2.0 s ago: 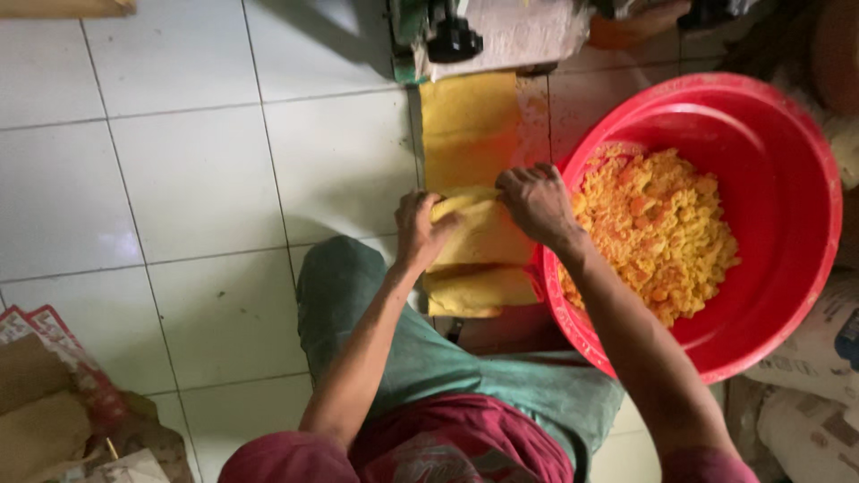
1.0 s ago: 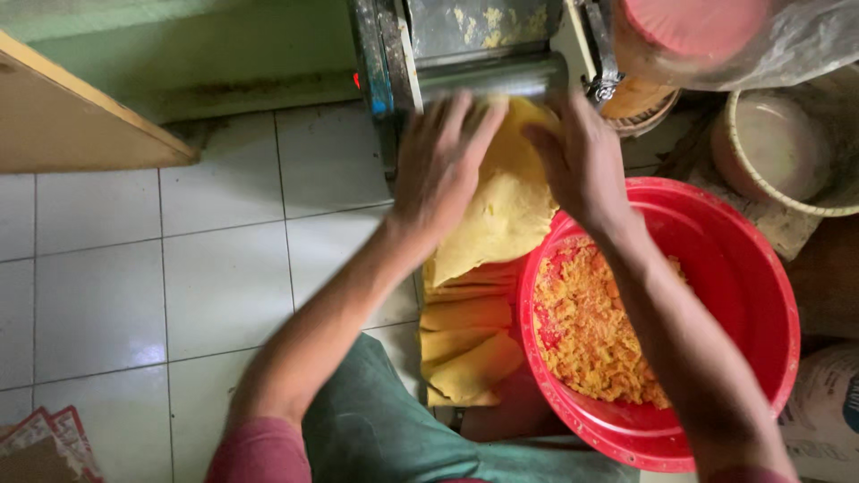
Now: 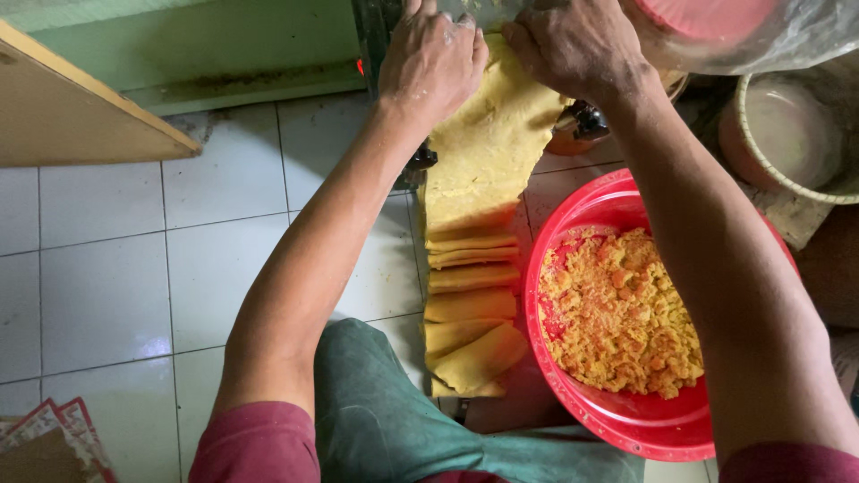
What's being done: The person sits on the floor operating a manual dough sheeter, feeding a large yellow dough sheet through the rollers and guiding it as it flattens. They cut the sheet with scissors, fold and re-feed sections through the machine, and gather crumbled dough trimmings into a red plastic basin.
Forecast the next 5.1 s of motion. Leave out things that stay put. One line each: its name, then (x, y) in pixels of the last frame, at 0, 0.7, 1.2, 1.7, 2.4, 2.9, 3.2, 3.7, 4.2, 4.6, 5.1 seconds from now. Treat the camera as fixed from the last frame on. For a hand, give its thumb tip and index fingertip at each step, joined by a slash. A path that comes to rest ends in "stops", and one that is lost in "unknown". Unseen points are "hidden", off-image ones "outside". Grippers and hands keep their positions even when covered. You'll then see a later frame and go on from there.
long yellow dough sheet: (476, 188) (457, 182) (442, 177) stops
red plastic basin: (651, 315) (651, 315) (652, 301) (642, 299) (585, 330) (580, 344) (565, 338) (625, 317) stops
cream plastic bowl: (800, 134) (800, 134) (800, 134) (800, 134) (800, 134) (800, 134) (800, 134) (800, 134) (800, 134) (807, 125) (835, 112)
dusty cardboard box: (789, 215) (789, 215) (789, 215) (789, 215) (789, 215) (741, 199) (736, 200) (760, 189) (790, 196) (794, 200) (825, 174)
right hand: (518, 31)/(540, 41) (588, 208)/(595, 186) (577, 428)/(606, 411) (577, 422)/(607, 415) (770, 256)/(786, 259) (715, 254)/(721, 252) (718, 256)/(710, 251) (786, 179)/(800, 181) (811, 148)/(834, 142) (758, 227)/(822, 232) (755, 191)/(838, 178)

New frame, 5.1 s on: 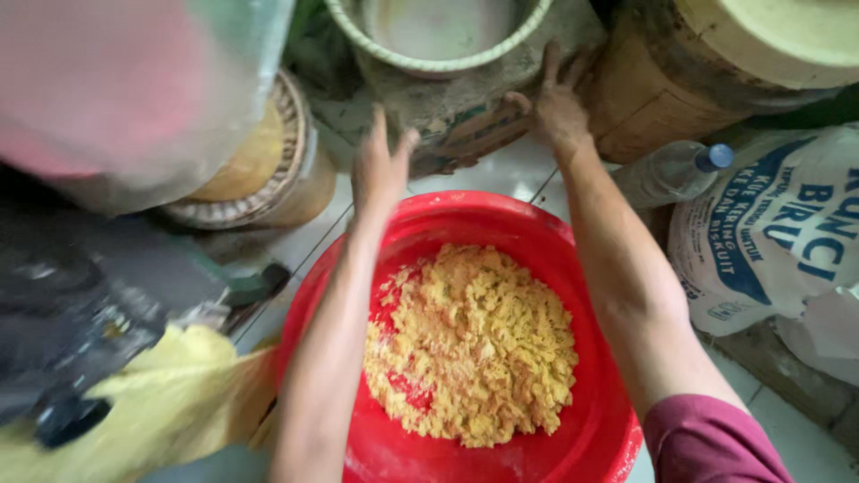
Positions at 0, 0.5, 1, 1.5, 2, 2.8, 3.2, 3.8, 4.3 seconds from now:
red plastic basin: (459, 349) (474, 354) (503, 242) (493, 264) (485, 264) (481, 281) stops
cream plastic bowl: (438, 16) (445, 32) (445, 32) (446, 26) (518, 136) outside (587, 450) (560, 438) (618, 312)
dusty cardboard box: (476, 101) (408, 122) stops
left hand: (416, 123)/(387, 98) (367, 455)/(334, 440) (384, 289)/(347, 280) (368, 300)/(329, 289) (373, 289)/(334, 282) outside outside outside outside
right hand: (502, 95)/(555, 29) (588, 347)/(643, 287) (647, 281)/(685, 243) outside/(491, 21) (661, 109)/(700, 82) (833, 392)/(852, 399) (729, 355)/(744, 358) (720, 368)/(735, 376) (705, 323)/(720, 328)

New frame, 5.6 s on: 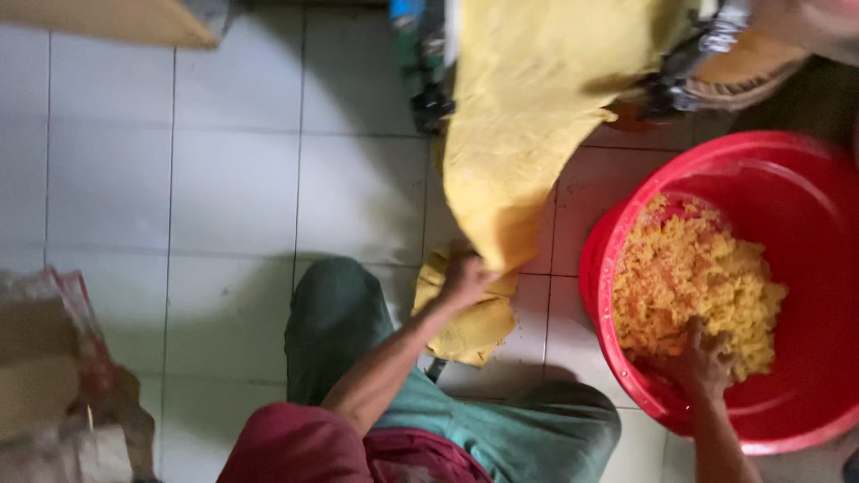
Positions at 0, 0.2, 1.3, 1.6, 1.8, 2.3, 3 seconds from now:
long yellow dough sheet: (507, 168) (547, 146) (515, 158) stops
red plastic basin: (745, 293) (741, 292) (742, 302) (743, 307) (742, 309) (752, 313) (683, 319)
left hand: (503, 281)/(483, 271) (562, 347)/(561, 328) (617, 333)/(623, 318) (623, 285)/(632, 274) (622, 282)/(640, 270) (629, 284)/(647, 270) (644, 248)/(639, 225)
right hand: (638, 359)/(699, 313) (642, 357)/(701, 306) (607, 304)/(648, 313) (647, 331)/(648, 326) (661, 352)/(656, 359) (604, 315)/(584, 316) (596, 283)/(571, 259)

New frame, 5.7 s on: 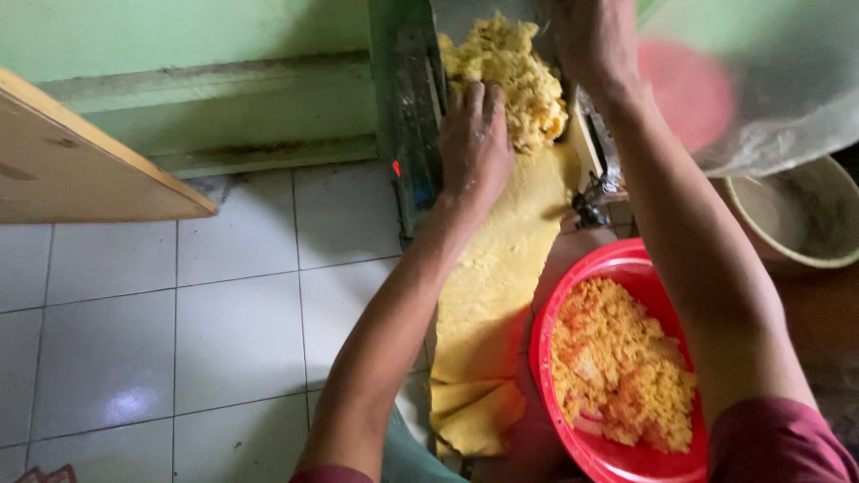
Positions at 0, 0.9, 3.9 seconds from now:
left hand: (497, 125)/(495, 87) (471, 133)/(482, 105) unknown
right hand: (550, 5)/outside (503, 136)/(504, 107) outside

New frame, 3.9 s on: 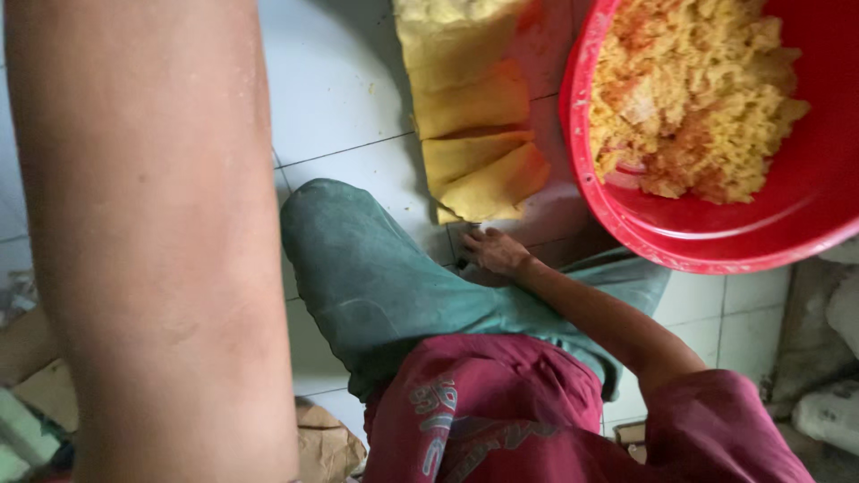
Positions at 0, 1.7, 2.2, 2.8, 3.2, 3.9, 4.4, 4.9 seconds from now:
long yellow dough sheet: (463, 74) hidden hidden outside outside outside outside outside

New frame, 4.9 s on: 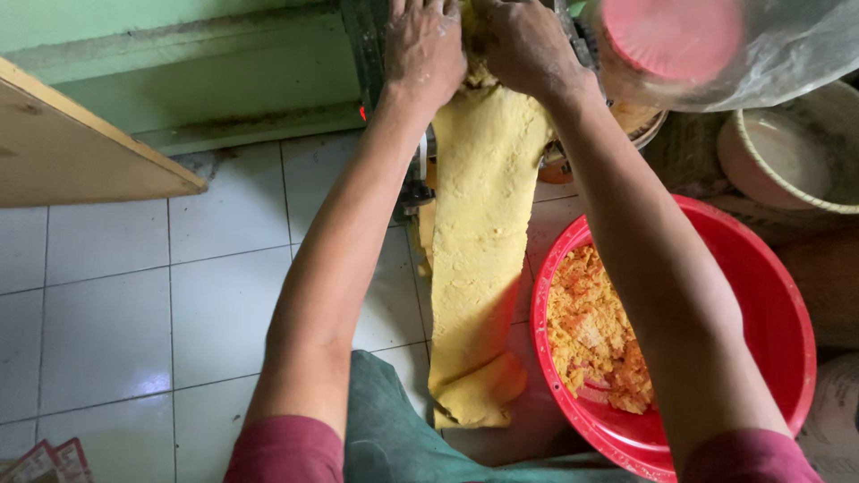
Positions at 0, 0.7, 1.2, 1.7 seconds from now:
long yellow dough sheet: (479, 241) (479, 239) (468, 228) (467, 235)
clump of yellow dough crumbs: (476, 47) (500, 61) (495, 57) (508, 61)
left hand: (447, 39)/(452, 4) (463, 76)/(471, 68) stops
right hand: (491, 38)/(485, 16) (544, 68)/(533, 64) unknown

